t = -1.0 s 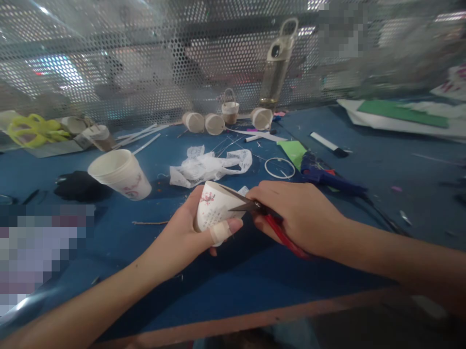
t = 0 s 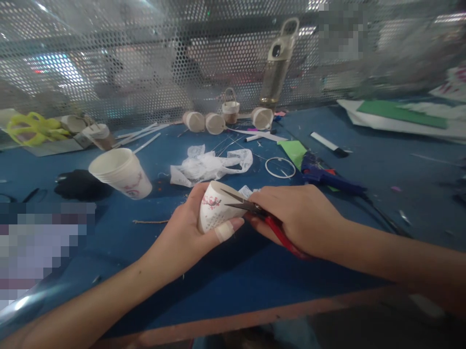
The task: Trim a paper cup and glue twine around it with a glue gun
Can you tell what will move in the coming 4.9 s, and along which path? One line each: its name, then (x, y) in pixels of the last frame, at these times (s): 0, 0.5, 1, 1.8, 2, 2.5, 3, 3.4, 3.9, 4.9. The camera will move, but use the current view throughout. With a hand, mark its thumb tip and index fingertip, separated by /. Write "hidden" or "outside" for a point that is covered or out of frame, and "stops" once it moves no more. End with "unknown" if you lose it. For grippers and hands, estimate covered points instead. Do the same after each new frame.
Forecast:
left hand: (243, 217)/(224, 195) (244, 220)/(224, 195) (245, 222)/(224, 195) (243, 221)/(223, 195) (241, 222)/(222, 194) (240, 225)/(223, 196) (240, 225)/(224, 196) (242, 223)/(234, 195) (242, 224)/(232, 197) (240, 227)/(224, 191)
right hand: (251, 213)/(255, 212) (255, 212)/(257, 212) (255, 212)/(258, 213) (253, 214)/(257, 215) (254, 213)/(256, 215) (254, 213)/(255, 214) (257, 210)/(255, 211) (260, 207)/(259, 209) (257, 209)/(258, 209) (252, 215)/(260, 214)

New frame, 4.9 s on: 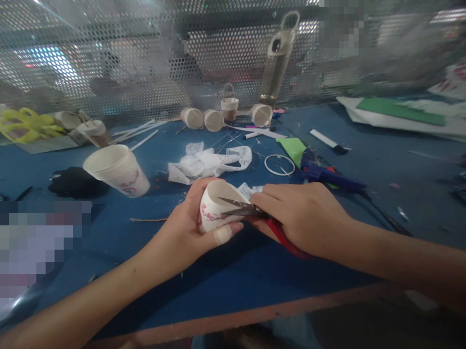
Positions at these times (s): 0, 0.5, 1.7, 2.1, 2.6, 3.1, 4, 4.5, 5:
right hand: (251, 212)/(260, 211) (254, 207)/(261, 209) (243, 219)/(260, 213) (248, 214)/(249, 204) (252, 210)/(251, 206) (256, 210)/(259, 213) (255, 210)/(258, 211) (254, 212)/(262, 216) (254, 212)/(262, 217)

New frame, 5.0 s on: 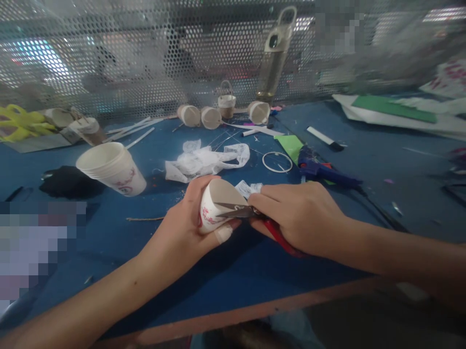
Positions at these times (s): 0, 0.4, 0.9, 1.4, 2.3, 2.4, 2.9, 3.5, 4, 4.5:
white paper cup with red print and cut rim: (221, 205) (219, 203) (217, 201) (214, 205) (211, 201) (210, 201) (212, 202) (215, 204) stops
red-handled scissors: (258, 215) (257, 214) (257, 213) (257, 213) (264, 206) (264, 205) (257, 209) (257, 209) (257, 213) (260, 214)
left hand: (233, 222)/(219, 183) (234, 220)/(218, 182) (235, 220)/(217, 178) (240, 223)/(222, 190) (237, 214)/(218, 184) (236, 214)/(217, 183) (239, 218)/(219, 186) (241, 216)/(220, 188) (242, 221)/(222, 192) (241, 223)/(220, 191)
right hand: (252, 209)/(260, 214) (252, 208)/(255, 209) (250, 208)/(258, 211) (250, 209)/(259, 215) (253, 204)/(251, 205) (252, 203)/(251, 205) (249, 206)/(248, 205) (251, 203)/(249, 202) (253, 204)/(254, 207) (244, 214)/(260, 218)

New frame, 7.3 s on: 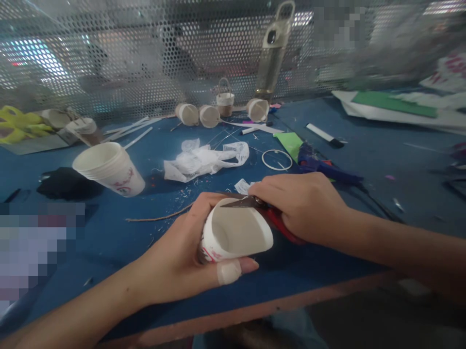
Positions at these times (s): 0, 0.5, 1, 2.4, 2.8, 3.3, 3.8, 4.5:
white paper cup with red print and cut rim: (234, 231) (237, 237) (237, 244) (238, 263) (240, 265) (242, 269) (239, 244) (215, 204)
red-handled scissors: (264, 206) (263, 208) (263, 212) (259, 224) (259, 224) (258, 227) (270, 202) (271, 200)
left hand: (253, 265)/(242, 203) (255, 277)/(246, 217) (245, 284)/(252, 225) (255, 322)/(251, 280) (254, 330)/(248, 291) (260, 344)/(257, 293) (247, 306)/(249, 226) (240, 233)/(221, 195)
right hand: (269, 193)/(256, 202) (268, 192)/(252, 201) (264, 196)/(252, 203) (260, 203)/(254, 212) (258, 206)/(250, 212) (257, 207)/(250, 214) (246, 199)/(249, 200) (247, 203)/(247, 206)

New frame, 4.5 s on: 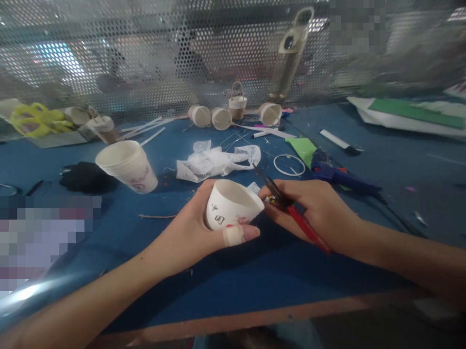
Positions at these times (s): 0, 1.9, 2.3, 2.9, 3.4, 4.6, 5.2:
white paper cup with red print and cut rim: (232, 206) (240, 217) (239, 218) (239, 217) (239, 217) (224, 225) (226, 227)
red-handled scissors: (288, 205) (306, 221) (305, 221) (304, 220) (304, 220) (309, 204) (306, 193)
smartphone with lit screen: (39, 250) hidden (30, 259) (61, 226) (69, 222) (38, 233) (38, 233)
small yellow and black pen-like tool: (271, 199) (281, 211) (280, 211) (280, 211) (280, 210) (279, 199) (281, 198)
right hand: (263, 206)/(262, 210) (268, 219)/(269, 220) (265, 219)/(267, 221) (269, 218)/(268, 219) (271, 218)/(268, 219) (264, 208)/(266, 214) (263, 217)/(270, 213)

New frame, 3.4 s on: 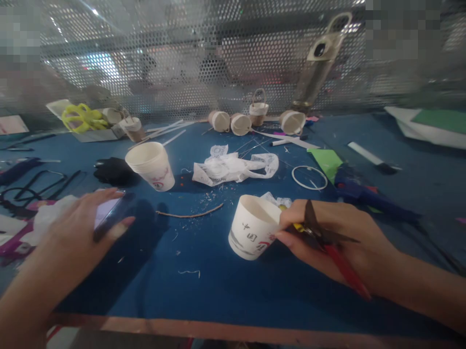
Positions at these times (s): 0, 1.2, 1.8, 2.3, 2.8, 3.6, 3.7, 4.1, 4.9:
white paper cup with red print and cut rim: (253, 227) (238, 234) (239, 236) (242, 239) (243, 247) (243, 258) (243, 259) (247, 264) (253, 268)
red-handled scissors: (324, 241) (331, 225) (329, 213) (324, 216) (320, 229) (300, 238) (300, 240) (291, 236) (289, 239)
smartphone with lit screen: (102, 211) (82, 219) stops
small yellow and black pen-like tool: (298, 227) (297, 216) (300, 214) (296, 217) (294, 222) hidden hidden hidden hidden
left hand: (129, 215)/(121, 195) (250, 266)/(238, 212) (255, 269)/(239, 214) (254, 275)/(242, 217) (246, 284)/(251, 223) (244, 298)/(244, 222) (241, 296)/(244, 223) (244, 299)/(250, 224) (249, 296)/(260, 225)
right hand: (287, 233)/(284, 234) (281, 222)/(282, 229) (279, 232)/(286, 229) (277, 232)/(281, 228) (283, 229)/(281, 230) (294, 229)/(273, 226) (295, 230)/(270, 226) (293, 226)/(272, 224) (295, 222)/(278, 227)

